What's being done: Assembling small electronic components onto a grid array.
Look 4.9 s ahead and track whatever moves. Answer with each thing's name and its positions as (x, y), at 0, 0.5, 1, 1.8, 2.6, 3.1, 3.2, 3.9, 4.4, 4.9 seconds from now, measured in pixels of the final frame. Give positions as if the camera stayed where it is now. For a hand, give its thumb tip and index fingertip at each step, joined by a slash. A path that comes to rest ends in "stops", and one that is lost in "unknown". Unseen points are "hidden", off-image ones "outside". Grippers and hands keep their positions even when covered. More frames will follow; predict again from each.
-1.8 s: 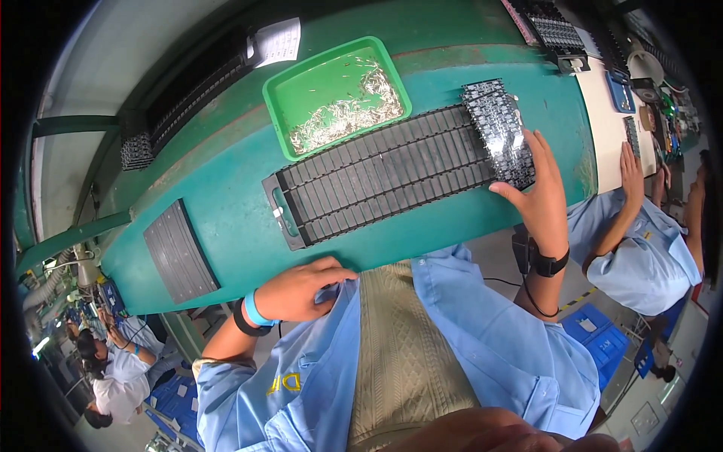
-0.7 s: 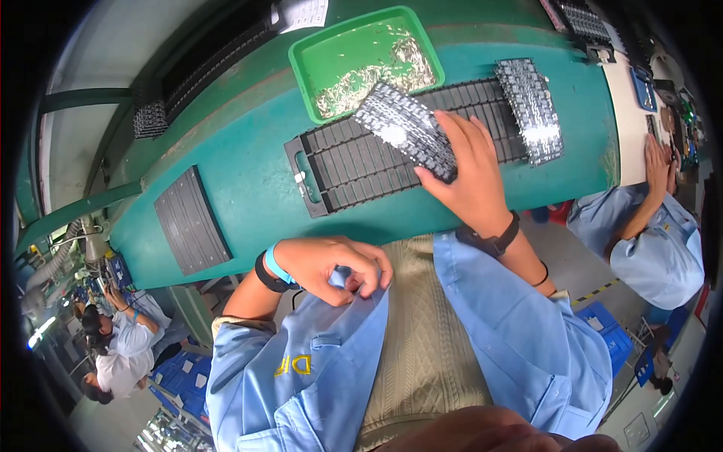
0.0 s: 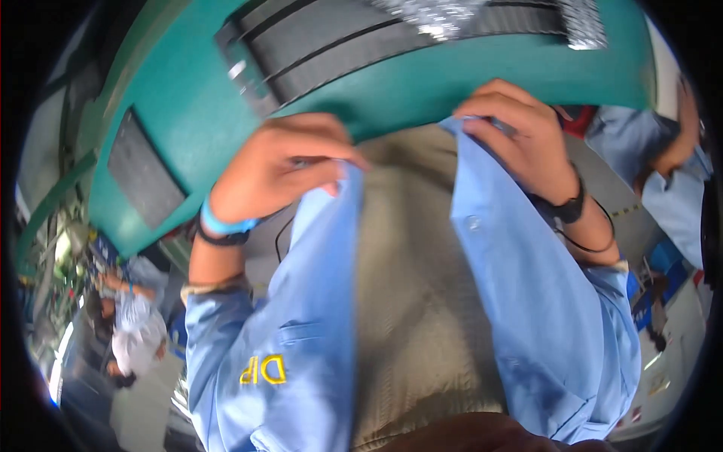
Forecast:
black circuit board panel: (435, 11) (435, 11) outside outside (263, 0) (287, 11) (292, 12) stops
left hand: (335, 192)/(365, 181) (460, 233)/(471, 230) (438, 214)/(435, 195) outside outside outside outside outside stops
right hand: (468, 131)/(462, 120) (438, 192)/(408, 171) (405, 11)/outside outside outside outside outside outside outside outside

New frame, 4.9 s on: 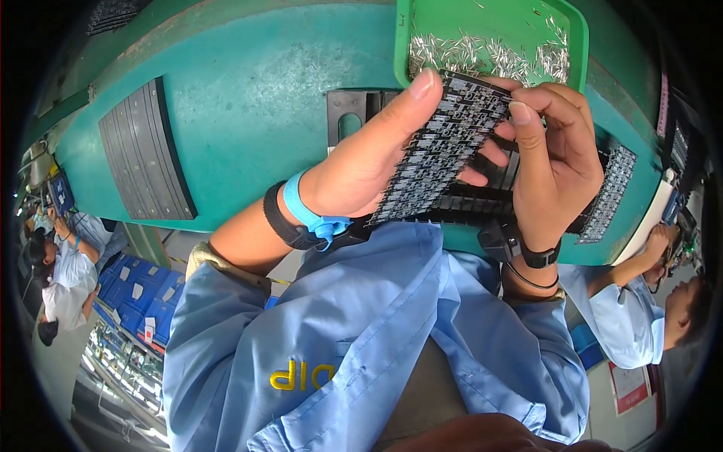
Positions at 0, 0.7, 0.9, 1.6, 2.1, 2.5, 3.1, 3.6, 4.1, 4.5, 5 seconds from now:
black circuit board panel: (445, 145) (444, 146) (444, 146) (445, 145) (444, 146) (446, 148) (448, 153) (418, 109) (437, 126) (443, 134) (446, 138)
small metal pin: hidden hidden hidden hidden hidden hidden hidden hidden (507, 70) (503, 94) (497, 100)
right hand: (513, 106)/(520, 95) (517, 107)/(516, 96) (517, 108)/(517, 96) (517, 108)/(520, 97) (517, 107)/(518, 98) (511, 111)/(518, 101) (529, 117)/(535, 107) (492, 82)/(482, 63) (525, 84)/(520, 73) (522, 104)/(517, 83) (504, 109)/(540, 76)

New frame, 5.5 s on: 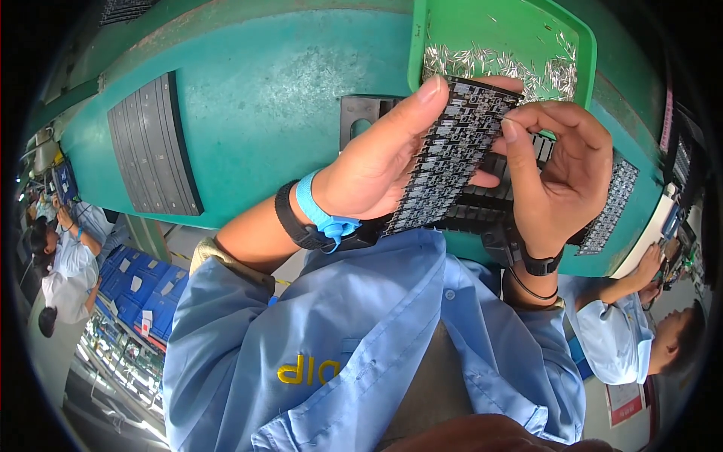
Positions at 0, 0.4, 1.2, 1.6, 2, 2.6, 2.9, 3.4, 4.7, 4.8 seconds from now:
black circuit board panel: (454, 153) (453, 152) (456, 156) (458, 164) (455, 157) (446, 147) (445, 139) (445, 143) (449, 152) (450, 153)
small metal pin: hidden hidden hidden hidden hidden (534, 84) (495, 122) (490, 120) (487, 127) (487, 127)
left hand: (432, 64)/(511, 87) (432, 65)/(511, 86) (445, 76)/(515, 89) (452, 89)/(518, 96) (422, 58)/(518, 93) (401, 41)/(504, 78) (404, 42)/(497, 67) (415, 48)/(500, 69) (432, 64)/(506, 80) (433, 65)/(507, 79)
right hand: (508, 126)/(548, 102) (506, 128)/(551, 102) (506, 129)/(548, 112) (511, 135)/(555, 89) (533, 108)/(542, 78) (539, 98)/(538, 93) (515, 123)/(515, 110) (498, 128)/(519, 92) (494, 136)/(523, 108) (495, 137)/(521, 108)

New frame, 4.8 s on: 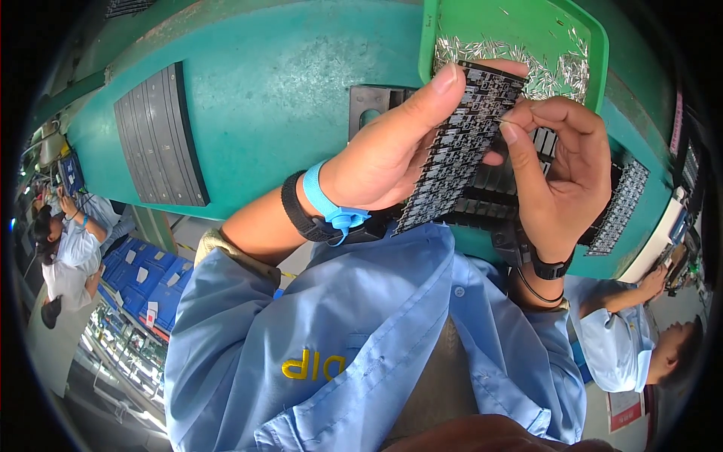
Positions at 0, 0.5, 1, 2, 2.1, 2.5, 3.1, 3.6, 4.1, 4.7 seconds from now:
black circuit board panel: (462, 145) (461, 146) (460, 139) (447, 123) (446, 120) (447, 123) (448, 123) (446, 124) (447, 127) (451, 128)
small metal pin: hidden hidden hidden (540, 96) (547, 92) (484, 122) (485, 115) (481, 116) (482, 117) (487, 120)
left hand: (445, 54)/(520, 71) (448, 59)/(522, 74) (424, 39)/(522, 76) (395, 19)/(501, 46) (389, 16)/(497, 42) (390, 22)/(498, 42) (397, 24)/(501, 46) stops
right hand: (508, 131)/(534, 102) (503, 132)/(536, 97) (553, 114)/(574, 71) (552, 99)/(559, 88) (554, 100)/(560, 88) (497, 128)/(500, 105) (496, 120)/(495, 103) (495, 121)/(493, 106) (485, 125)/(492, 107) (488, 124)/(496, 107)

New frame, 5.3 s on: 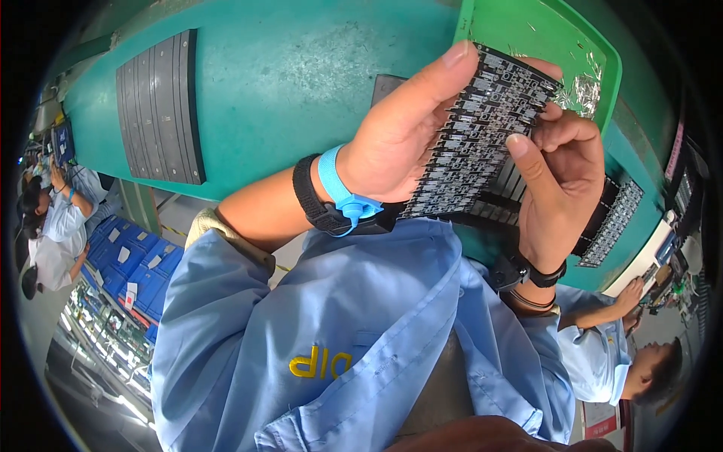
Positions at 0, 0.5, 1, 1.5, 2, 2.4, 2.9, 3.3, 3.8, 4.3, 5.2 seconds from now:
black circuit board panel: (483, 131) (467, 115) (471, 117) (469, 118) (472, 117) (470, 118) stops
small metal pin: hidden hidden hidden (562, 99) (499, 126) (496, 126) (495, 127) (496, 128) (495, 128) (488, 132) (494, 129)
left hand: (457, 32)/(547, 72) outside/(512, 41) outside/(523, 46) (431, 15)/(532, 46) (401, 13)/(528, 32) (404, 17)/(528, 33) (405, 16)/(526, 37) (436, 15)/(526, 49) unknown
right hand: (525, 135)/(542, 133) (528, 96)/(530, 85) (554, 104)/(552, 96) (566, 113)/(576, 92) (508, 135)/(535, 112) (505, 133)/(535, 116) (506, 133)/(533, 118) (505, 134)/(532, 120) (504, 134)/(527, 123) (498, 140)/(524, 125) (505, 137)/(534, 111)

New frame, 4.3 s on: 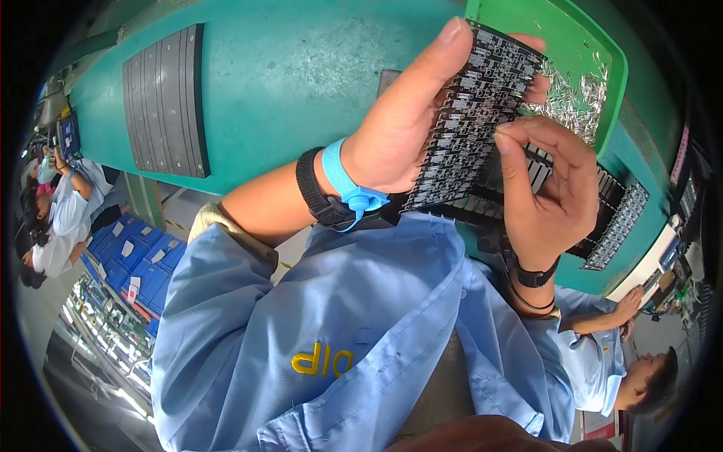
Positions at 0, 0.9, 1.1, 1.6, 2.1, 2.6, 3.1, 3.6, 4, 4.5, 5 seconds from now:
black circuit board panel: (476, 116) (473, 115) (471, 113) (465, 115) (463, 117) (463, 117) (461, 118) (460, 118) (474, 119) (489, 124) (478, 119)
left hand: (449, 12)/(535, 51) (419, 14)/(533, 29) (415, 10)/(532, 23) (403, 10)/(523, 11) (401, 11)/(519, 9) (403, 11)/(515, 11) (400, 11)/(507, 10) (399, 16)/(509, 11) (413, 18)/(524, 27) (452, 9)/(547, 58) (453, 7)/(534, 65)
right hand: (505, 138)/(532, 123) (512, 135)/(542, 109) (512, 131)/(542, 102) (509, 131)/(542, 109) (507, 132)/(542, 113) (510, 134)/(542, 113) (508, 129)/(543, 112) (505, 130)/(544, 112) (508, 131)/(554, 100) (584, 118)/(585, 96) (556, 92)/(555, 85)

